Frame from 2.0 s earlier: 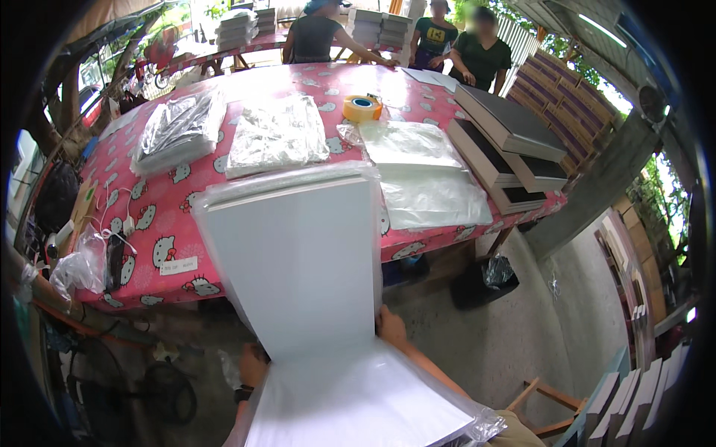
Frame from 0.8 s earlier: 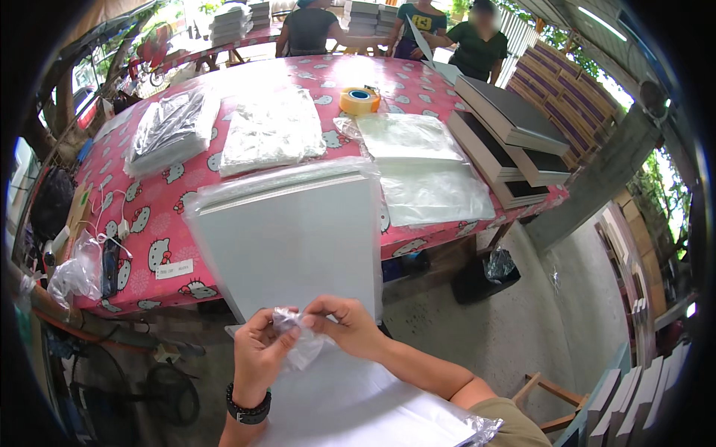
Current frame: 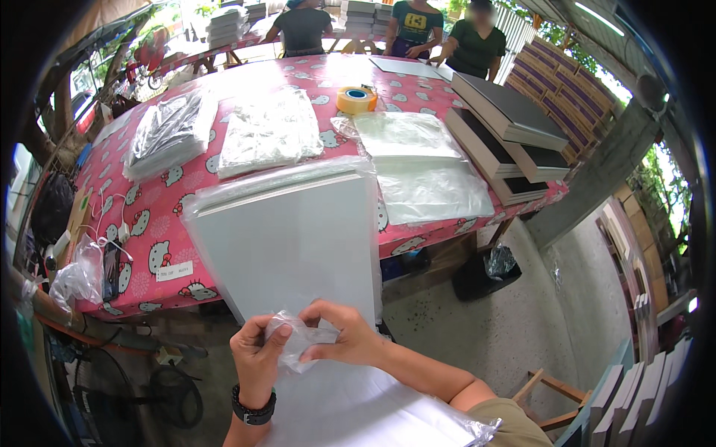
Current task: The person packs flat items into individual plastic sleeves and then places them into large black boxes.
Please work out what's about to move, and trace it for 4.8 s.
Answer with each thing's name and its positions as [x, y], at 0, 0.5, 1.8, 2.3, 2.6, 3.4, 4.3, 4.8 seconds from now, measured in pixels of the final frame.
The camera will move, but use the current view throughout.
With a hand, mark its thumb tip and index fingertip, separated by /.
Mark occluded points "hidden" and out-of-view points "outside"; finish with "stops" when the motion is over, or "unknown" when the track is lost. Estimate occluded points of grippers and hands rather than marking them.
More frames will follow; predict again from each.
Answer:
clear plastic sleeve: [298, 340] [300, 343] [295, 333] [274, 375] [274, 380] [270, 318] [358, 405] [354, 401]
white and black sheet: [296, 246] [296, 246] [296, 246] [296, 246] [296, 246] [291, 291] [358, 404] [354, 401]
left hand: [284, 324]/[284, 326] [282, 325]/[280, 323] [252, 331]/[213, 292] [190, 359]/[218, 352] [164, 351]/[185, 329] [166, 256]/[167, 244] [268, 350]/[266, 358] [271, 366]/[274, 375]
right hand: [302, 332]/[306, 323] [306, 328]/[311, 319] [359, 286]/[355, 294] [412, 398]/[397, 401] [390, 327]/[358, 317] [401, 213]/[394, 210] [382, 315]/[385, 314] [378, 337]/[379, 345]

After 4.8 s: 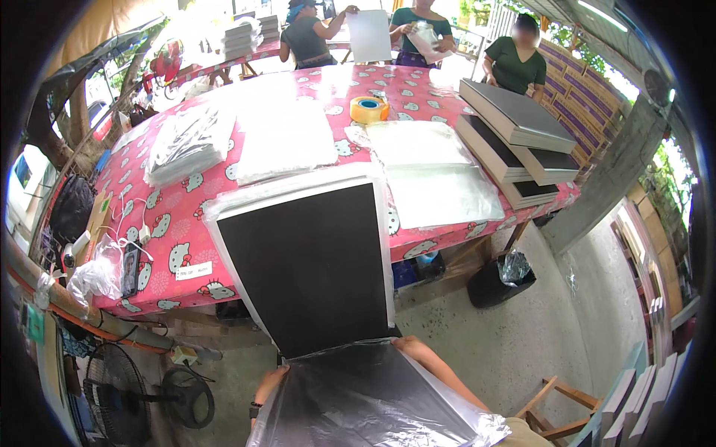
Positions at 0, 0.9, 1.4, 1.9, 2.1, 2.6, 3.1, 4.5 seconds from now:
clear plastic sleeve: hidden hidden [441, 193] [445, 160] [420, 260] [353, 333] [353, 333] [330, 328]
left hand: [284, 365]/[287, 375] [283, 358]/[281, 374] [283, 361]/[279, 375] [267, 357]/[261, 368] [252, 347]/[243, 321] [307, 304]/[308, 301] [293, 308]/[298, 300] [283, 305]/[306, 301]
right hand: [390, 339]/[391, 348] [402, 222]/[406, 217] [422, 215]/[425, 214] [497, 195]/[488, 190] [398, 331]/[391, 330] [315, 322]/[322, 302] [319, 304]/[325, 302] [337, 294]/[339, 299]

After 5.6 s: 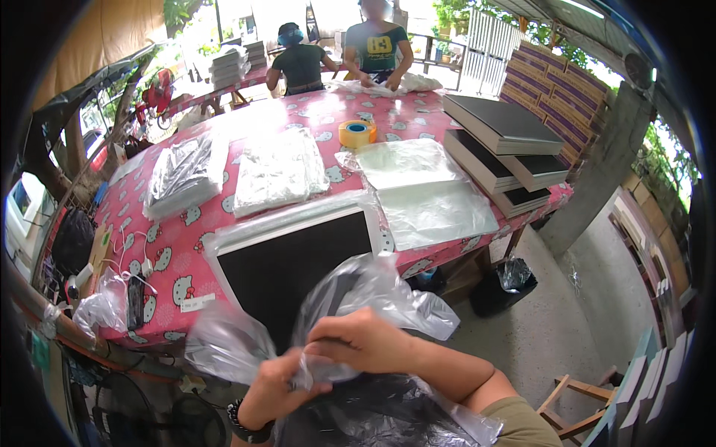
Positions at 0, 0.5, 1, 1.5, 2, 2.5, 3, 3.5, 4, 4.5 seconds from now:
clear plastic sleeve: [369, 296] [399, 349] [316, 282] [306, 308] [336, 351] [355, 396] [339, 401] [342, 440] [358, 438] [358, 438]
clear plastic sleeve: [229, 341] [288, 355] [281, 363] [266, 377] [266, 389] [266, 394] [211, 378] [251, 379] [215, 368] [287, 311]
black and white sheet: [293, 266] [293, 266] [310, 292] [315, 317] [337, 353] [355, 396] [339, 401] [343, 440] [356, 437] [356, 437]
left hand: [321, 395]/[310, 355] [253, 411]/[282, 390] [224, 292]/[213, 266] [200, 307]/[194, 285] [265, 397]/[272, 388] [237, 386]/[232, 384] [257, 434]/[255, 397] [299, 407]/[303, 407] [199, 350]/[200, 340] [276, 313]/[292, 284]
right hand: [316, 356]/[317, 346] [430, 344]/[401, 348] [393, 238]/[384, 220] [392, 250]/[390, 244] [411, 336]/[404, 334] [401, 321]/[402, 316] [425, 354]/[392, 364] [462, 395]/[416, 412] [371, 378]/[365, 368] [311, 329]/[311, 321]

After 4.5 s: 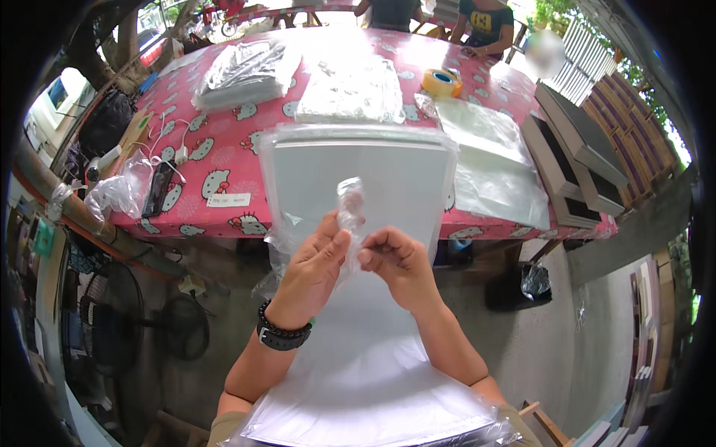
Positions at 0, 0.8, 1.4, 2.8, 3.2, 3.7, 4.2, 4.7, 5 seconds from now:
clear plastic sleeve: [341, 229] [378, 255] [383, 265] [404, 267] [367, 211] [387, 244] [369, 264] [366, 403] [429, 383]
white and black sheet: [360, 196] [360, 196] [360, 196] [360, 196] [362, 239] [376, 252] [363, 264] [364, 403] [393, 399]
left hand: [334, 226]/[356, 201] [352, 242]/[360, 231] [306, 234]/[326, 259] [226, 256]/[258, 239] [272, 170]/[268, 139] [234, 215]/[230, 188] [256, 274]/[263, 264] [297, 308]/[291, 313] [277, 314]/[288, 294]
right hand: [360, 257]/[363, 248] [369, 244]/[371, 250] [410, 220]/[394, 237] [465, 267]/[457, 250] [446, 175]/[454, 148] [467, 212]/[476, 186] [455, 273]/[446, 259] [418, 301]/[422, 293] [449, 334]/[431, 314]

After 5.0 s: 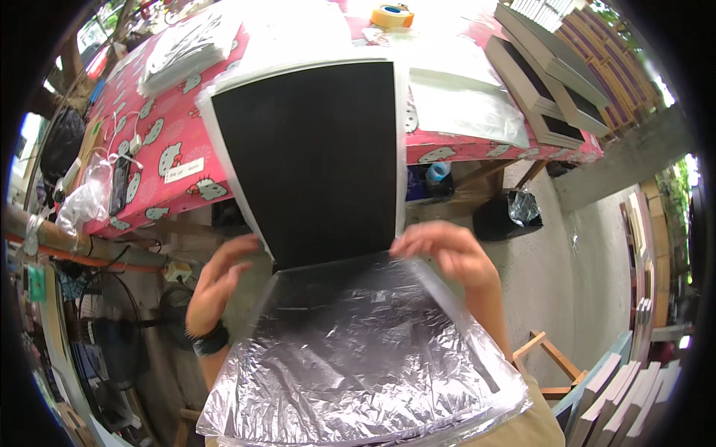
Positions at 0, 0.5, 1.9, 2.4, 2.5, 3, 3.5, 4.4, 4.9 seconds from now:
clear plastic sleeve: hidden hidden [475, 45] [387, 236] [364, 229] [351, 234] [342, 230] [325, 226] [329, 190]
left hand: [241, 270]/[253, 247] [307, 288]/[314, 272] [303, 277]/[303, 266] [363, 301]/[374, 248] [330, 275]/[336, 260] [296, 191]/[299, 182] [302, 197]/[304, 189] [298, 193]/[299, 186] [282, 178]/[290, 167]
right hand: [435, 264]/[411, 243] [377, 263]/[372, 259] [535, 54]/[543, 45] [339, 195]/[325, 182] [350, 151]/[347, 141] [318, 197]/[325, 187] [318, 192]/[325, 190] [331, 171]/[336, 172] [412, 160]/[390, 154]

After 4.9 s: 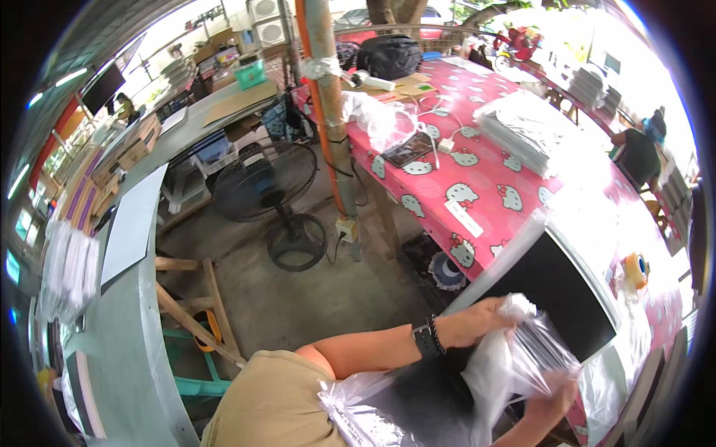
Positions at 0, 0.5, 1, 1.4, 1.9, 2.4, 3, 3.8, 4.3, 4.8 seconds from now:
clear plastic sleeve: [526, 358] [601, 360] [573, 366] [579, 370] [500, 373] [538, 390] [566, 342] [405, 416] [465, 414] [452, 436]
clear plastic sleeve: hidden [461, 216] [421, 317] [439, 327] [450, 258] [461, 300] [498, 283] [406, 301] [432, 265] [521, 328]
black and white sheet: [543, 296] [543, 296] [543, 296] [543, 296] [543, 296] [543, 296] [534, 348] [401, 416] [456, 413] [452, 436]
left hand: [518, 322]/[524, 320] [515, 283]/[524, 235] [507, 401]/[550, 355] [492, 414]/[526, 384] [446, 273]/[468, 292] [474, 305]/[493, 289] [508, 260]/[533, 240] [414, 337]/[412, 322] [446, 241]/[449, 241] [559, 296]/[564, 317]
right hand: [567, 391]/[565, 377] [578, 366]/[575, 361] [523, 383]/[520, 387] [507, 390]/[510, 383] outside/[497, 445] [575, 419]/[578, 400] [591, 388]/[610, 371] [485, 414]/[485, 411] outside/[505, 431] [487, 388]/[490, 381]

